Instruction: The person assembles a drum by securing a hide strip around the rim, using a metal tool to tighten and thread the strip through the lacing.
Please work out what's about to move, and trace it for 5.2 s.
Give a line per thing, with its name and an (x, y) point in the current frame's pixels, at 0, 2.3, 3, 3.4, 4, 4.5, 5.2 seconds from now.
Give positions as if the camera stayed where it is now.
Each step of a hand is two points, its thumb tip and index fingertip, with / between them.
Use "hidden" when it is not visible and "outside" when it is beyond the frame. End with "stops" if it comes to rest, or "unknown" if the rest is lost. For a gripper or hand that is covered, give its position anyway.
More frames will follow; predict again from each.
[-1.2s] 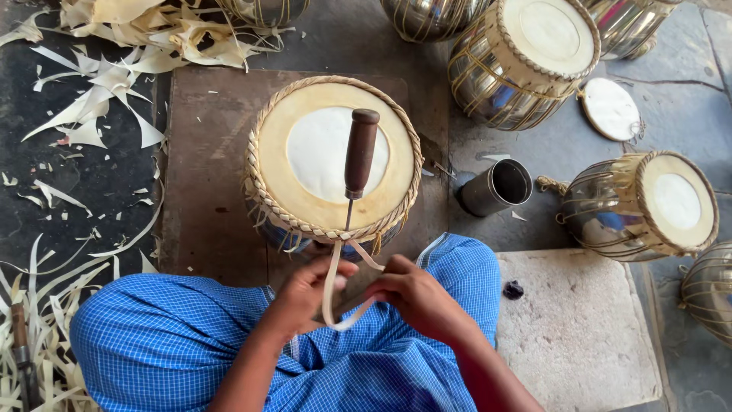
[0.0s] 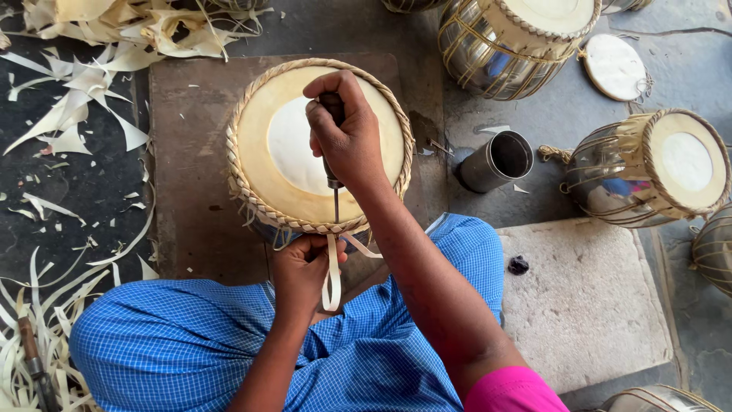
wooden-handled metal awl: (333, 143) outside (393, 308) (393, 308) (393, 308) (429, 295) (567, 154)
pale hide strip: (333, 280) hidden (346, 260) (414, 147) (347, 154) (362, 151) (362, 151)
drum with braided hide rim: (321, 149) (334, 163) (328, 148) (323, 152) (325, 156) (309, 166) (315, 163)
left hand: (340, 245)/(341, 242) (333, 214)/(350, 201) (349, 242)/(343, 227) (341, 248)/(336, 233) (340, 249)/(331, 241) (309, 250)/(307, 235) (321, 257)/(319, 235)
right hand: (312, 104)/(311, 96) outside (355, 242)/(363, 218) (378, 188)/(371, 155) (382, 183)/(381, 179) (381, 329)/(380, 322) (536, 148)/(564, 141)

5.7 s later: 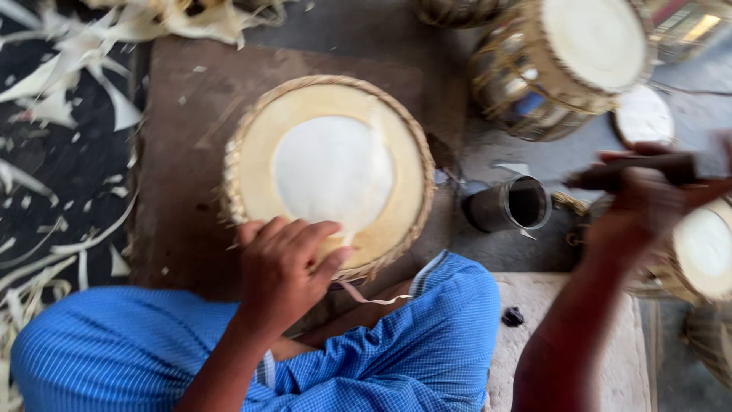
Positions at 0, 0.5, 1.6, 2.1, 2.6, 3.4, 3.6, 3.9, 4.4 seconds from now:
wooden-handled metal awl: (629, 174) (433, 182) (365, 202) (360, 198) (360, 198) (360, 198) (360, 198) (347, 172) (351, 182)
pale hide strip: (372, 300) (372, 300) (338, 283) (318, 273) (326, 281) (340, 295) (337, 288) (335, 289) (330, 290)
drum with braided hide rim: (329, 177) (317, 166) (330, 173) stops
left hand: (345, 253)/(332, 236) (341, 248)/(333, 247) (329, 228)/(324, 218) (287, 188)/(280, 176) (358, 232)/(358, 215) (338, 292)/(344, 285) (328, 274)/(333, 273) stops
right hand: (645, 162)/(659, 153) (488, 163)/(473, 157) (360, 157)/(351, 178) (327, 311)/(328, 299) (362, 313)/(356, 310) (369, 274)/(373, 252) (369, 197)/(401, 151) (330, 155)/(328, 140) (339, 155)/(335, 143)

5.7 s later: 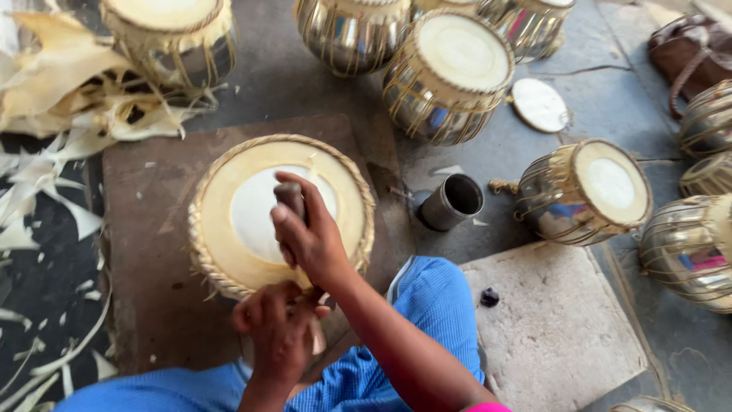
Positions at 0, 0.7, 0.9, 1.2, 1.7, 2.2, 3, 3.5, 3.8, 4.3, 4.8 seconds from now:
wooden-handled metal awl: (292, 215) (319, 60) (344, 370) (366, 395) (366, 395) (366, 395) (393, 363) (384, 233) (346, 231) (369, 264) (387, 273)
pale hide strip: (316, 332) (300, 252) (315, 263) (314, 263) (328, 273) (353, 316) (325, 223) stops
drum with braided hide rim: (282, 217) (292, 216) (288, 219) (273, 219) (278, 218) (282, 214) (281, 218) (271, 213) (269, 212) (266, 211) (262, 207)
left hand: (321, 305)/(323, 281) (305, 293)/(314, 286) (311, 298)/(313, 280) (302, 296)/(297, 278) (294, 310)/(292, 296) (310, 305)/(295, 298) (316, 302)/(304, 289) (320, 303)/(308, 294) stops
right hand: (276, 209)/(277, 177) (335, 60)/(311, 58) (354, 390)/(320, 369) (331, 338)/(329, 331) (324, 272)/(339, 261) (308, 277)/(314, 272) (359, 392)/(341, 377) (422, 215)/(424, 201) (398, 235)/(387, 216) (415, 298)/(363, 281) (413, 296)/(372, 276)

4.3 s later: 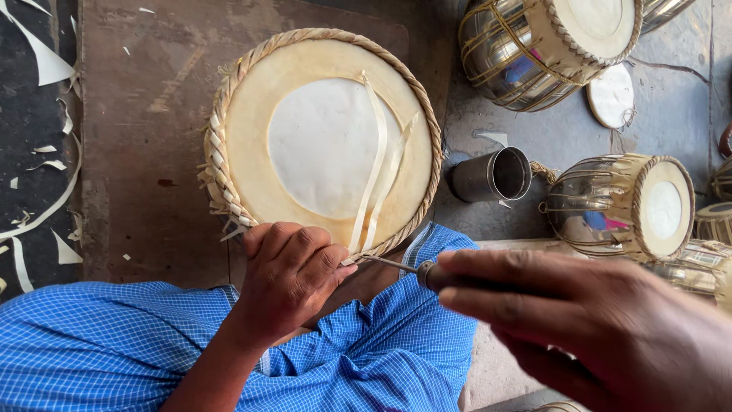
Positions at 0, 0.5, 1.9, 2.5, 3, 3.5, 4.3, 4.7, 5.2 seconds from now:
wooden-handled metal awl: (469, 278) (466, 280) outside outside outside (421, 372) (396, 345) (401, 394) (353, 324)
pale hide strip: (379, 160) (379, 160) (415, 295) (390, 287) (372, 274) (354, 223) (350, 200) (359, 206) (410, 286)
drum with braided hide rim: (325, 147) (320, 139) (349, 165) (349, 165) (349, 165) (349, 165) (341, 158) stops
left hand: (353, 271)/(345, 257) (353, 270)/(347, 258) (387, 267)/(398, 262) (380, 280)/(392, 270) (412, 340)/(405, 332) (378, 264)/(356, 269) (365, 243)/(347, 244) (356, 254)/(343, 244) (345, 252)/(341, 228)
right hand: (506, 331)/(448, 293) (482, 310)/(430, 265) (413, 272)/(396, 267) (406, 332)/(393, 322) (418, 352)/(409, 319) (389, 339)/(414, 274) (373, 334)/(358, 284) (400, 407)/(389, 385) (379, 303)/(380, 311)

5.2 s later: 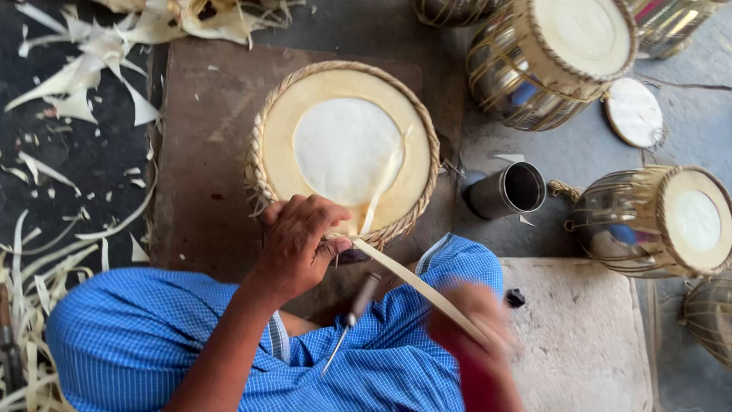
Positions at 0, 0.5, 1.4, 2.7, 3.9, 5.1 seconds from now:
wooden-handled metal awl: (361, 300) (361, 300) hidden (371, 132) (390, 309) (390, 320)
pale hide strip: (417, 284) (368, 279) (389, 315) (389, 315) (369, 268) (370, 281)
pale hide strip: (387, 177) (387, 177) (387, 177) (387, 177) (387, 177) (423, 252)
drum with braided hide rim: (344, 152) (345, 152) (337, 154) (331, 140) (343, 148) (348, 149)
left hand: (352, 240)/(348, 219) (358, 248)/(348, 238) (350, 260)/(342, 245) (347, 250)/(344, 238) (351, 251)/(346, 233) (396, 220)/(403, 216)
right hand: (382, 287)/(385, 298) (367, 296)/(369, 274) (460, 309)/(453, 265) (408, 172)/(472, 137) (390, 323)/(406, 280) (437, 233)/(408, 251)

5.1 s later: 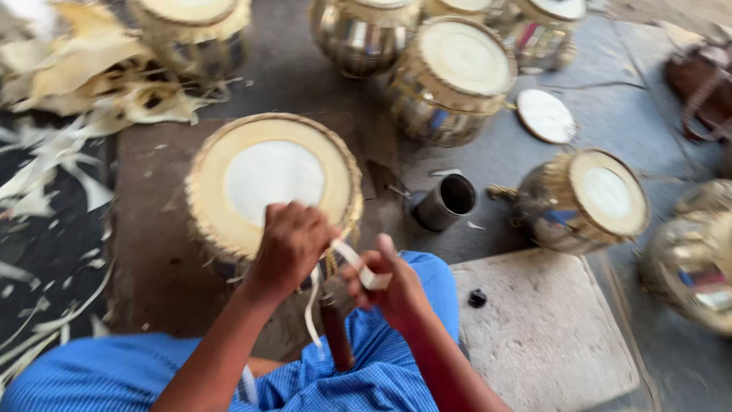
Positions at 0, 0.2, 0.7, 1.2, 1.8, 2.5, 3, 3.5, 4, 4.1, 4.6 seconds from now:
wooden-handled metal awl: (335, 330) (335, 330) (335, 330) (335, 330) (332, 322) (335, 343) (338, 365) stops
pale hide strip: (357, 263) (330, 265) (303, 267) (281, 245) (293, 230) (309, 239) (307, 268) (319, 295) (344, 288) (340, 293) (317, 293)
left hand: (329, 241)/(333, 235) (316, 256)/(328, 239) (316, 300)/(315, 287) (291, 244)/(276, 243) (293, 243)/(281, 250) (312, 255)/(303, 251) (297, 260)/(291, 258) (293, 268)/(288, 254) (292, 271)/(283, 251) (284, 275)/(284, 252) (276, 273)/(287, 261)
right hand: (376, 248)/(355, 270) (339, 286)/(327, 287) (332, 312)/(318, 277) (339, 302)/(343, 267) (317, 326)/(324, 290) (328, 301)/(307, 283) (314, 396)/(293, 388) (311, 276)/(321, 281) (375, 298)/(386, 314) (370, 305)/(383, 321) (655, 45)/(611, 33)

